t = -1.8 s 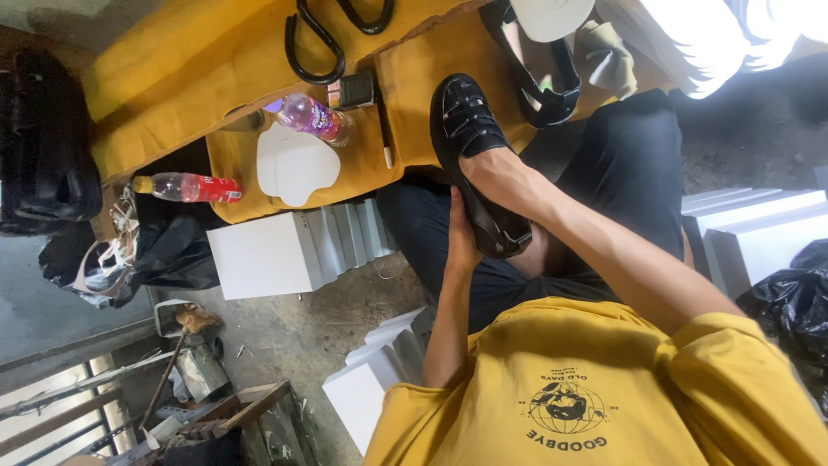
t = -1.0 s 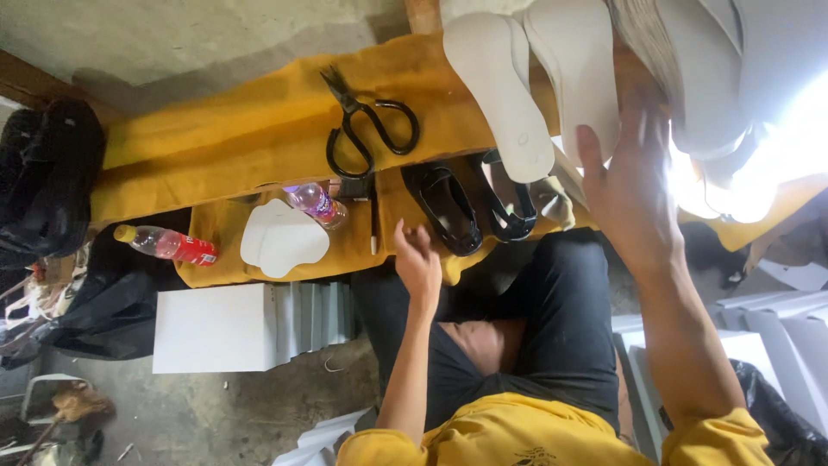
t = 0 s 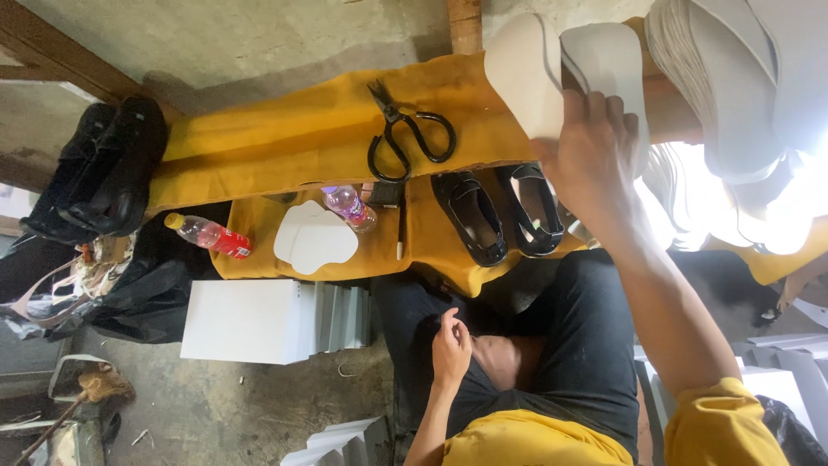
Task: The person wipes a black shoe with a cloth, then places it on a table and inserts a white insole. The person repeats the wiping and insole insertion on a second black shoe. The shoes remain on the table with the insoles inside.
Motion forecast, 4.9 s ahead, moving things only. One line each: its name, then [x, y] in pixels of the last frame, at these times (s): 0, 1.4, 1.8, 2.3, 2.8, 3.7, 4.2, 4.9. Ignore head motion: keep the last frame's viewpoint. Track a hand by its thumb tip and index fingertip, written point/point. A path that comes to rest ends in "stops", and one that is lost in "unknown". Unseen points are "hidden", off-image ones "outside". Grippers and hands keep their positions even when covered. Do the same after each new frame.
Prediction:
black leather shoe: [530, 210] [530, 210] [535, 224] [538, 221] [551, 251] [527, 270] [532, 278] [507, 288]
white insole: [530, 88] [570, 277] [622, 283] [628, 291] [615, 319] [562, 323] stops
left hand: [461, 325]/[458, 312] [527, 278]/[560, 267] [516, 237]/[525, 225] [514, 244]/[549, 239] [532, 294]/[552, 285] [514, 303]/[555, 278] [529, 313]/[553, 278] [532, 318]/[506, 279]
right hand: [535, 141]/[569, 107] [565, 330]/[591, 289] [624, 323]/[626, 293] [621, 331]/[636, 303] [612, 343]/[614, 299] [556, 360]/[569, 327] [561, 344]/[576, 310] [551, 359]/[561, 327]

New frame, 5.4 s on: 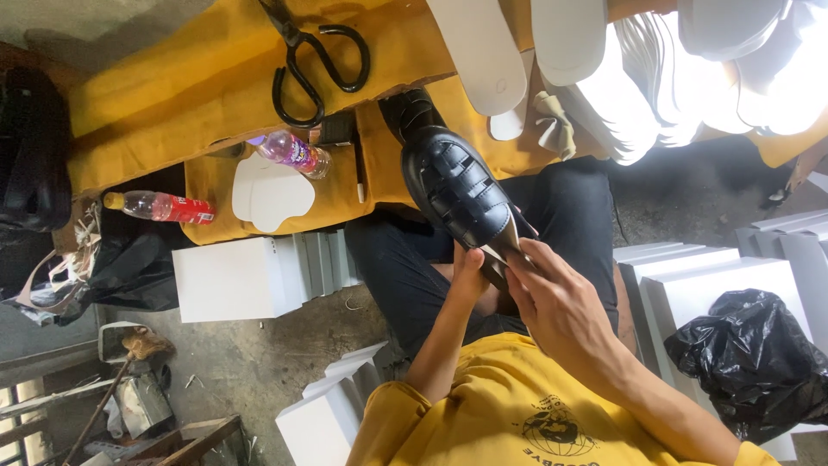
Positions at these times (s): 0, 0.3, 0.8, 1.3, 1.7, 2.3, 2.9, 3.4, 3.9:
white insole: [506, 249] [511, 248] hidden hidden hidden [495, 291] [490, 301] [491, 293] [480, 288]
left hand: [491, 237]/[476, 198] [494, 238]/[484, 197] [486, 244]/[477, 207] [483, 239]/[472, 201] [494, 238]/[473, 196] [493, 239]/[461, 186] [481, 268]/[466, 209] [468, 286]/[466, 216] [461, 270]/[461, 210]
right hand: [513, 278]/[503, 263] [506, 268]/[498, 250] [495, 255]/[488, 246] [494, 249]/[496, 256] [494, 241]/[500, 252] [478, 256]/[489, 248] [487, 292]/[468, 252] [474, 319]/[491, 266] [487, 335]/[480, 253]

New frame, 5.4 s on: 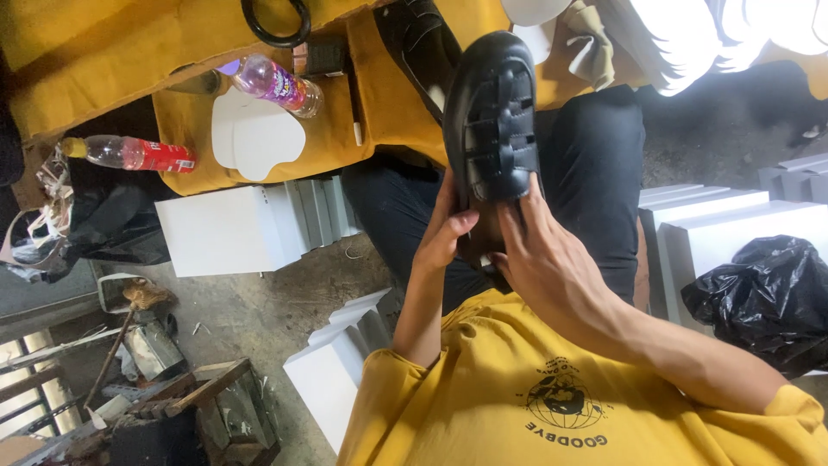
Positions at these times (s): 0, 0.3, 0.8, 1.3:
left hand: [485, 201]/[462, 137] [485, 212]/[461, 164] [503, 195]/[459, 140] [486, 186]/[465, 130]
right hand: [497, 257]/[498, 199] [502, 236]/[493, 197] [495, 184]/[493, 161] [455, 192]/[464, 187]

